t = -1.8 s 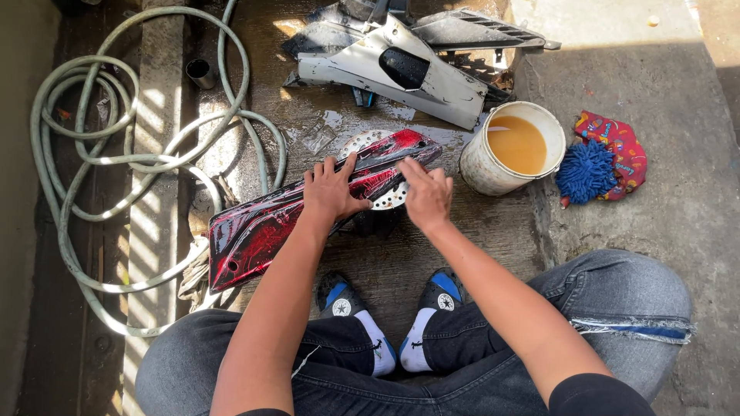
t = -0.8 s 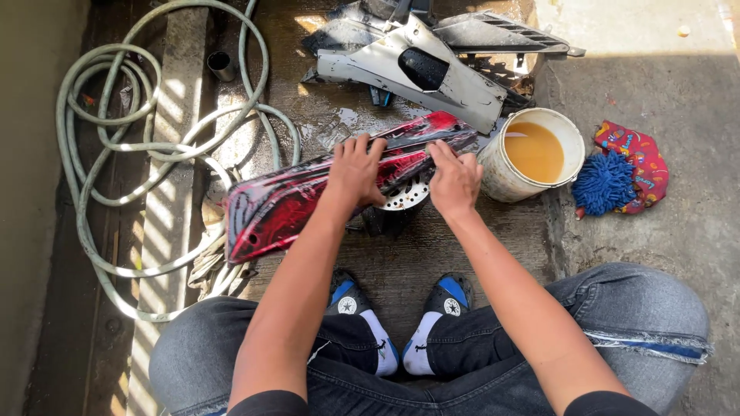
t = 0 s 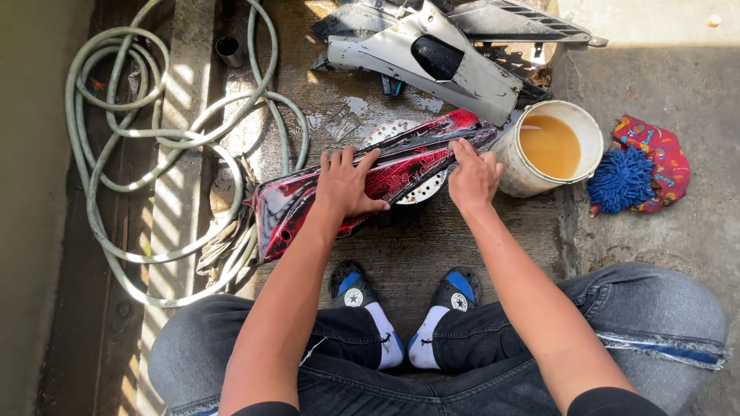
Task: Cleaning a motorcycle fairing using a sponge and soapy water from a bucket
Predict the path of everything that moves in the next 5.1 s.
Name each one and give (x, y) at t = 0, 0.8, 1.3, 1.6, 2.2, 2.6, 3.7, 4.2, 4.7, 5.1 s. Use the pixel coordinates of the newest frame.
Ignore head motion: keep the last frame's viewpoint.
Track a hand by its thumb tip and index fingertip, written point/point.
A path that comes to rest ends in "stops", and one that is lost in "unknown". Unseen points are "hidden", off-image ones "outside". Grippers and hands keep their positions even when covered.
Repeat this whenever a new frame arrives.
left hand: (387, 207)/(376, 152) (390, 203)/(387, 161) stops
right hand: (466, 164)/(452, 145) (426, 165)/(407, 153) (417, 174)/(400, 158) (445, 160)/(429, 144) (431, 161)/(412, 149) (433, 170)/(406, 169) (426, 186)/(401, 178) (443, 171)/(416, 165) (445, 174)/(421, 164) (448, 174)/(425, 163)

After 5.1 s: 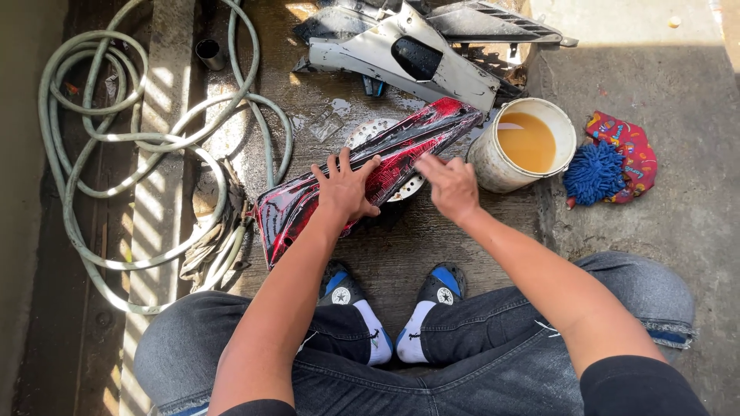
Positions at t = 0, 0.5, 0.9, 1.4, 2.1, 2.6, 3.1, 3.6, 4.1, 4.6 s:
right hand: (437, 173)/(414, 162) (427, 178)/(405, 170) (413, 180)/(390, 166) (410, 171)/(389, 160) (433, 157)/(415, 144) (438, 157)/(420, 146) (418, 176)/(395, 168) (436, 166)/(418, 156) (441, 165)/(424, 155) (425, 171)/(405, 161)

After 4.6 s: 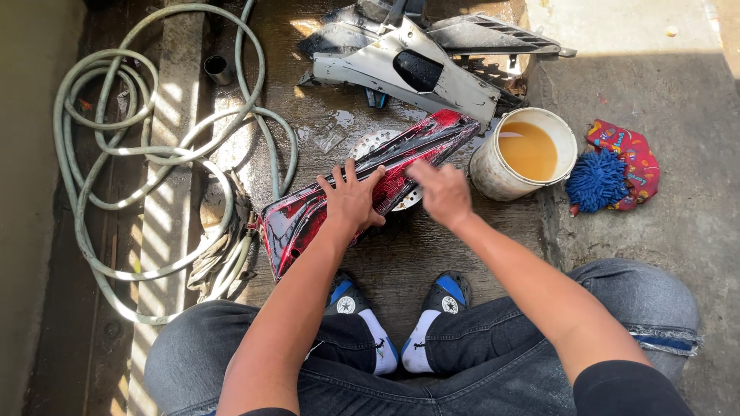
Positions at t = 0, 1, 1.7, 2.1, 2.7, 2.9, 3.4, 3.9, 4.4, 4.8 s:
right hand: (427, 180)/(408, 170) (418, 169)/(392, 164) (420, 183)/(400, 171) (417, 193)/(393, 184) (421, 188)/(396, 184) (428, 174)/(407, 166) (409, 186)/(388, 176) (417, 188)/(396, 180) (429, 175)/(410, 166) (405, 188)/(385, 181)

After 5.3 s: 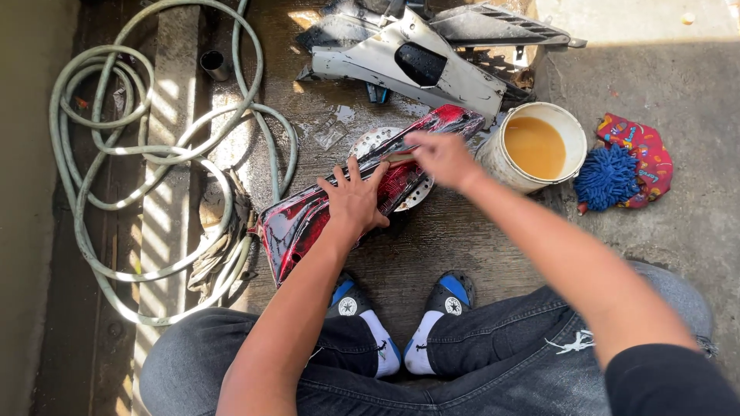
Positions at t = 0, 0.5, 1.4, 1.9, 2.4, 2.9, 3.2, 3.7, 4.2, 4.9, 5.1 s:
small brown scrubbing strip: (399, 158) (407, 155) (395, 162) (418, 154) (409, 165) hidden hidden hidden hidden hidden hidden
right hand: (422, 153)/(405, 142) (535, 138)/(534, 139) (403, 162)/(398, 166) (430, 178)/(417, 155) (418, 187)/(404, 168) (402, 200)/(382, 184) (436, 171)/(419, 154) (450, 165)/(429, 151) (429, 177)/(406, 171) (429, 179)/(407, 177) (421, 198)/(399, 198)

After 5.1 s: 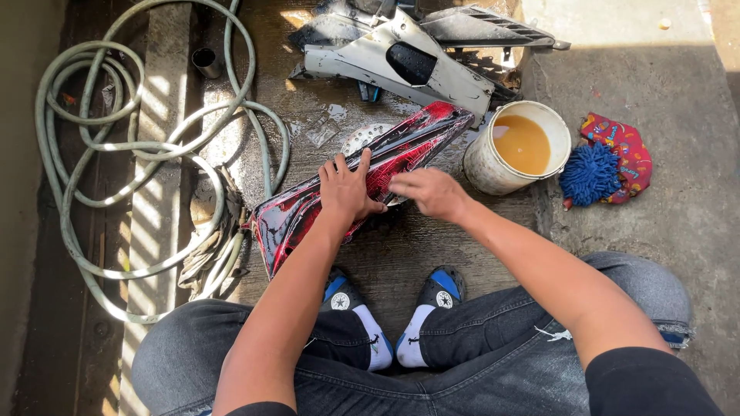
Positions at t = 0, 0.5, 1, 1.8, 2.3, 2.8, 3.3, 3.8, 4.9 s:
right hand: (413, 187)/(391, 187) (427, 171)/(405, 166) (440, 159)/(421, 147) (455, 149)/(433, 135) (447, 158)/(428, 145) (437, 167)/(417, 156) (443, 160)/(425, 146) (429, 170)/(409, 167) (419, 171)/(398, 167)

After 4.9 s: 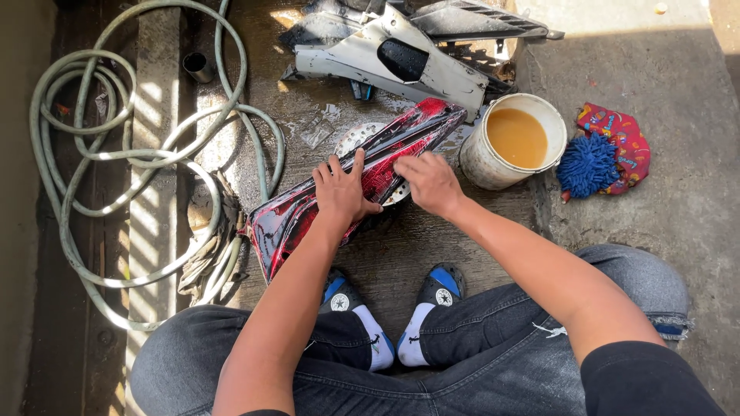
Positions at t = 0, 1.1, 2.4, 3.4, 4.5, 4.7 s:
right hand: (414, 172)/(394, 168) (412, 169)/(398, 169) (407, 180)/(396, 179) (404, 176)/(383, 165) (403, 181)/(374, 175) (418, 167)/(389, 160)

